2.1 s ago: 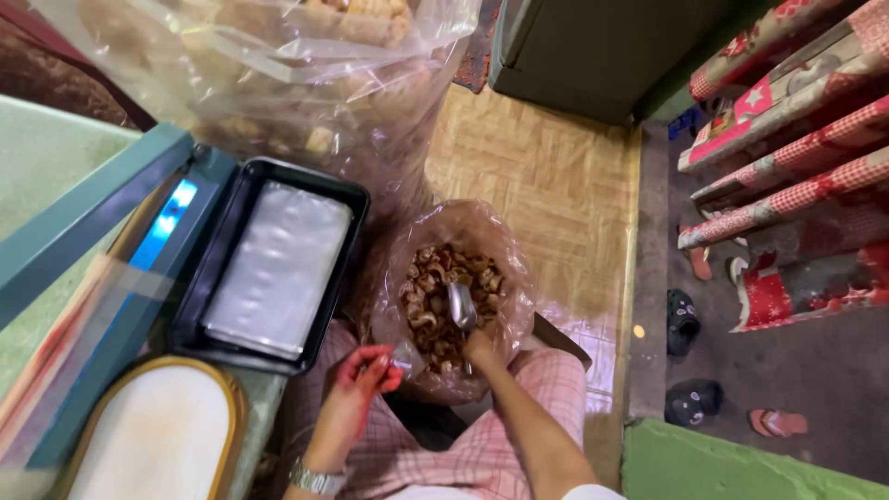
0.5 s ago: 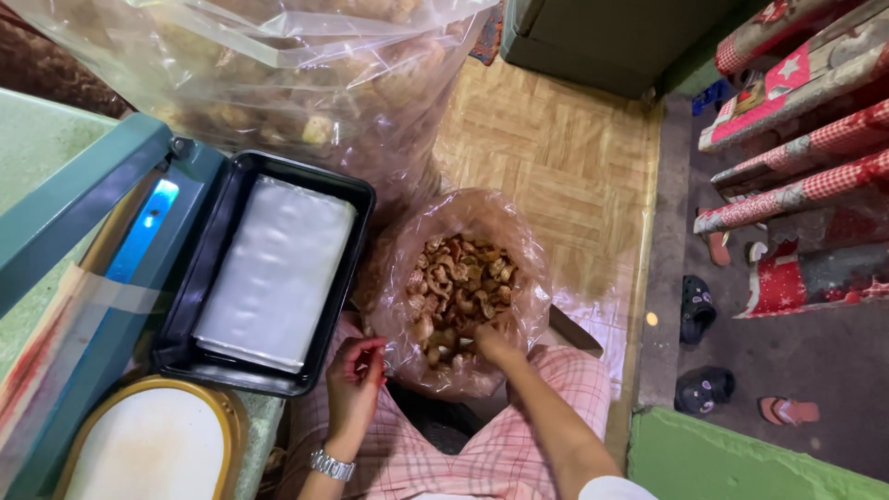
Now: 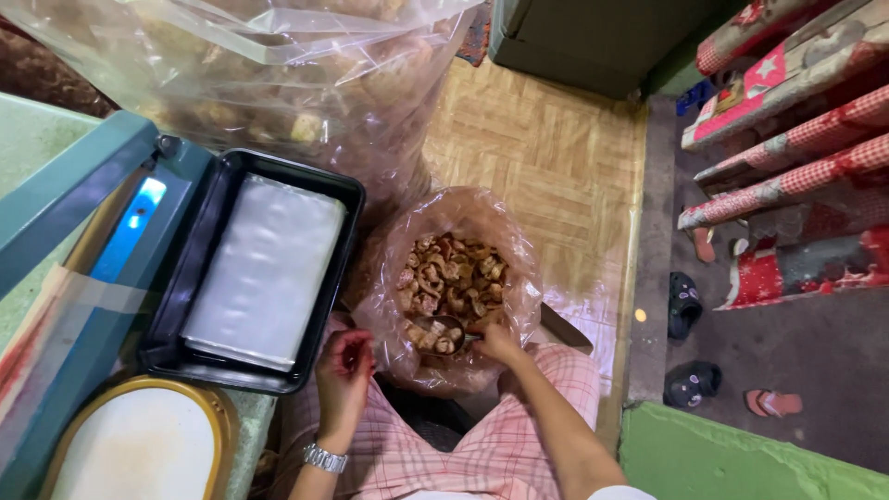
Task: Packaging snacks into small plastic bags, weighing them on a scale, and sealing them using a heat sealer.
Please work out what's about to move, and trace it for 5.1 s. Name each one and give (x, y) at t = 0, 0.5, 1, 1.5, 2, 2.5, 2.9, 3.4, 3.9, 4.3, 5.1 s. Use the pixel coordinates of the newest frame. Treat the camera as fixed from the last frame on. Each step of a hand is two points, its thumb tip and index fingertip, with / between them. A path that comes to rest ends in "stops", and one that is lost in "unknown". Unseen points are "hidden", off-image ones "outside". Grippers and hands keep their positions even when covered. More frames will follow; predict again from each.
metal scoop: (443, 333) (438, 336) (442, 330) (445, 314) (476, 325) (488, 323) (482, 321) (467, 320) hidden hidden (460, 367)
small clear bag of snacks: (369, 337) (362, 337) (377, 348) (389, 339) (429, 322) (447, 323) (452, 325) (427, 319) (436, 331) (451, 373) (438, 407)
left hand: (373, 349)/(371, 332) (374, 358)/(375, 342) (381, 360)/(383, 347) (387, 351)/(389, 336) (426, 318)/(429, 310) (446, 319)/(448, 312) (446, 321)/(445, 316) (410, 311)/(411, 308) (430, 318)/(424, 307) (414, 379)/(445, 346) (439, 433)/(446, 364)
right hand: (478, 346)/(469, 329) (468, 342)/(465, 348) (459, 346)/(454, 330) (471, 339)/(465, 320) (517, 352)/(514, 332) (523, 347)/(521, 339) (519, 334)/(518, 346) (495, 332)/(489, 312) (450, 332)/(456, 326) (437, 338)/(446, 337) (463, 430)/(437, 420)

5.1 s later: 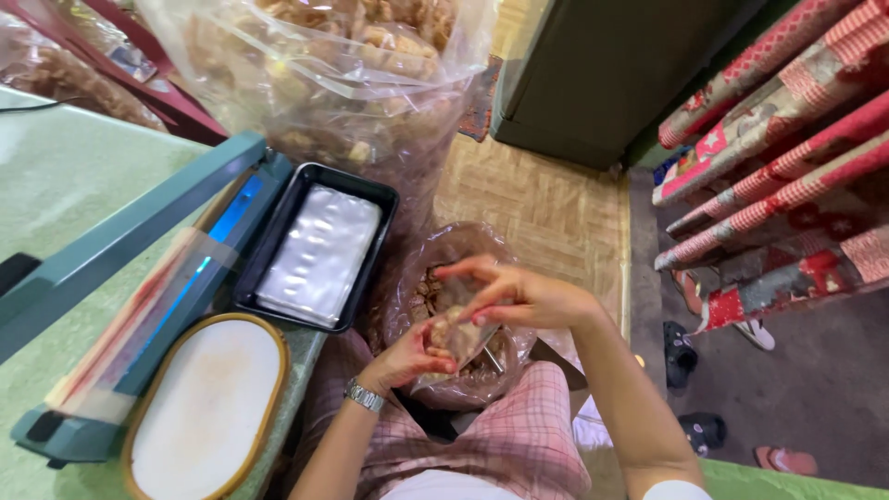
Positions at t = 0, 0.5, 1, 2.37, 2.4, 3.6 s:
small clear bag of snacks: (456, 335) (390, 303) (204, 365) (183, 391) (181, 390) (128, 421)
left hand: (455, 375)/(461, 323) (373, 342)/(393, 294) (170, 438)/(145, 356) (200, 427)/(127, 383) (196, 425)/(125, 385) (109, 413)/(95, 428)
right hand: (475, 318)/(456, 318) (411, 367)/(410, 272) (239, 400)/(226, 292) (238, 356)/(213, 356) (236, 358)/(211, 356) (184, 362)/(179, 359)

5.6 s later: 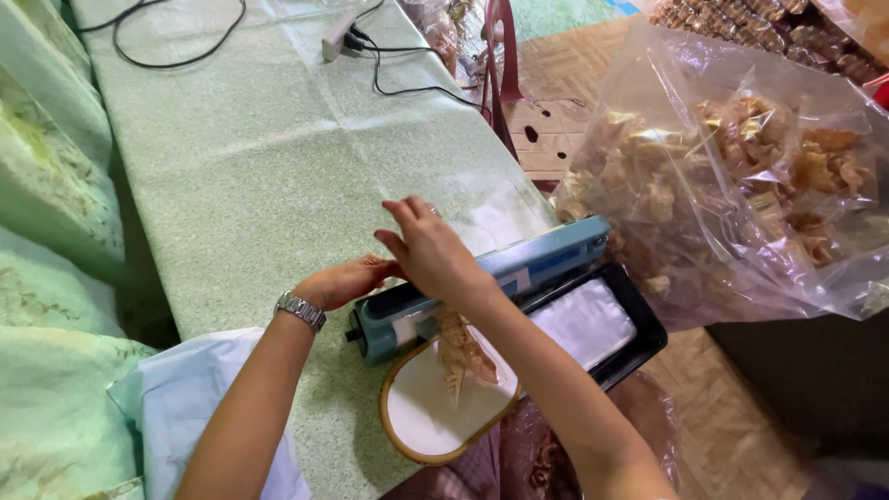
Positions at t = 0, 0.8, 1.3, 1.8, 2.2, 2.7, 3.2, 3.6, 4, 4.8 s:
small clear bag of snacks: (464, 350) (464, 350) (464, 350) (454, 349) (454, 348) (456, 343) (450, 351) (486, 358) (547, 360) outside
left hand: (402, 267)/(412, 285) (412, 265)/(417, 271) (403, 258)/(400, 258) (412, 248)/(396, 268) (415, 249)/(399, 271) (414, 249)/(400, 271) (427, 252)/(408, 267) (497, 259)/(470, 198) (535, 392)/(522, 335) (575, 370)/(569, 328)
right hand: (383, 231)/(385, 200) (379, 239)/(378, 224) (416, 218)/(390, 192) (474, 318)/(467, 319) (461, 338)/(461, 330) (455, 339)/(453, 317) (450, 337)/(448, 316) (493, 405)/(482, 320) (544, 412)/(568, 341) (820, 225)/outside

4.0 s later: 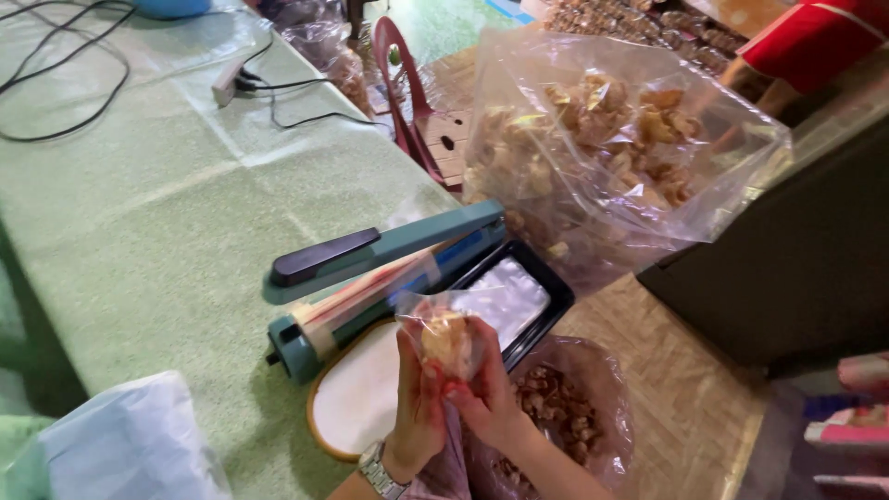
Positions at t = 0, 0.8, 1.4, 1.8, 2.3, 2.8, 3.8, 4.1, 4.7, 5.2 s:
small clear bag of snacks: (444, 339) (727, 140) hidden hidden hidden hidden hidden hidden hidden hidden
left hand: (434, 368)/(418, 320) (471, 342)/(467, 307) (461, 319)/(462, 326) (449, 319)/(454, 328) (444, 326)/(453, 324) (456, 339)/(458, 321) (459, 334)/(464, 316) (471, 344)/(472, 316) (468, 319)/(461, 320) (461, 302)/(456, 303)
right hand: (450, 386)/(467, 319) (658, 178)/(755, 137) (473, 354)/(483, 335) (472, 346)/(480, 332) (468, 352)/(482, 325) (471, 350)/(485, 322) (483, 341)/(490, 317) (481, 343)/(485, 322) stops

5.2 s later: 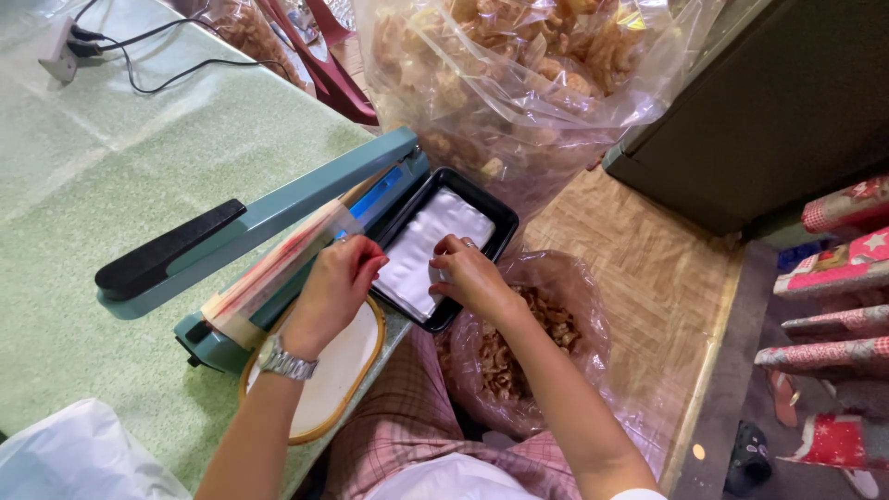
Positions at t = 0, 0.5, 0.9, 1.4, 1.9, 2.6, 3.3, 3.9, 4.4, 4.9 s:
left hand: (384, 262)/(380, 265) (369, 317)/(361, 321) (383, 278)/(384, 262) (374, 275)/(379, 262) (373, 271)/(379, 258) (373, 273)/(378, 260) (374, 264)/(370, 250) (403, 272)/(386, 254) (410, 267)/(406, 267) (401, 286)/(395, 284)
right hand: (429, 293)/(432, 273) (425, 294)/(433, 272) (428, 294)/(432, 260) (431, 286)/(435, 264) (434, 277)/(441, 271) (437, 272)/(444, 269) (444, 265)/(450, 262) (437, 254)/(447, 255) (432, 257)/(442, 260) (446, 253)/(455, 257)

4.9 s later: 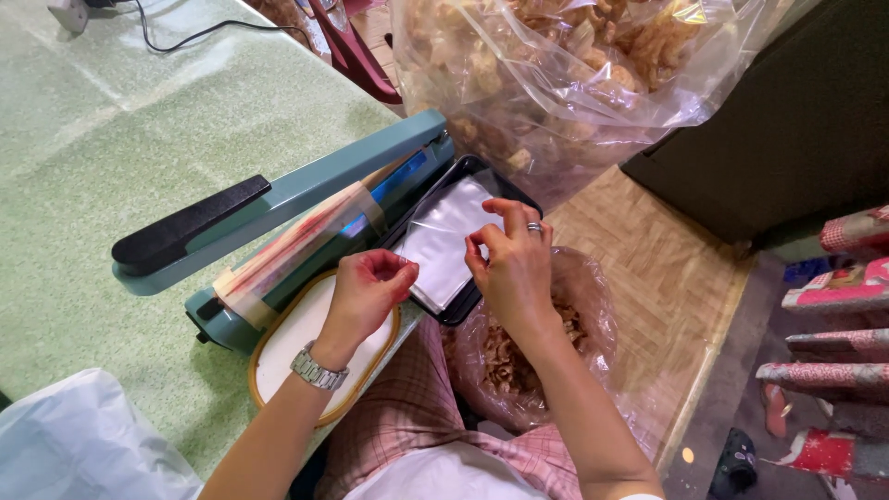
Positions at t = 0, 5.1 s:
small empty clear plastic bag: (442, 240) (462, 236)
left hand: (419, 272)/(412, 269) (392, 483)/(387, 437)
right hand: (469, 242)/(478, 247) (492, 243)/(503, 250)

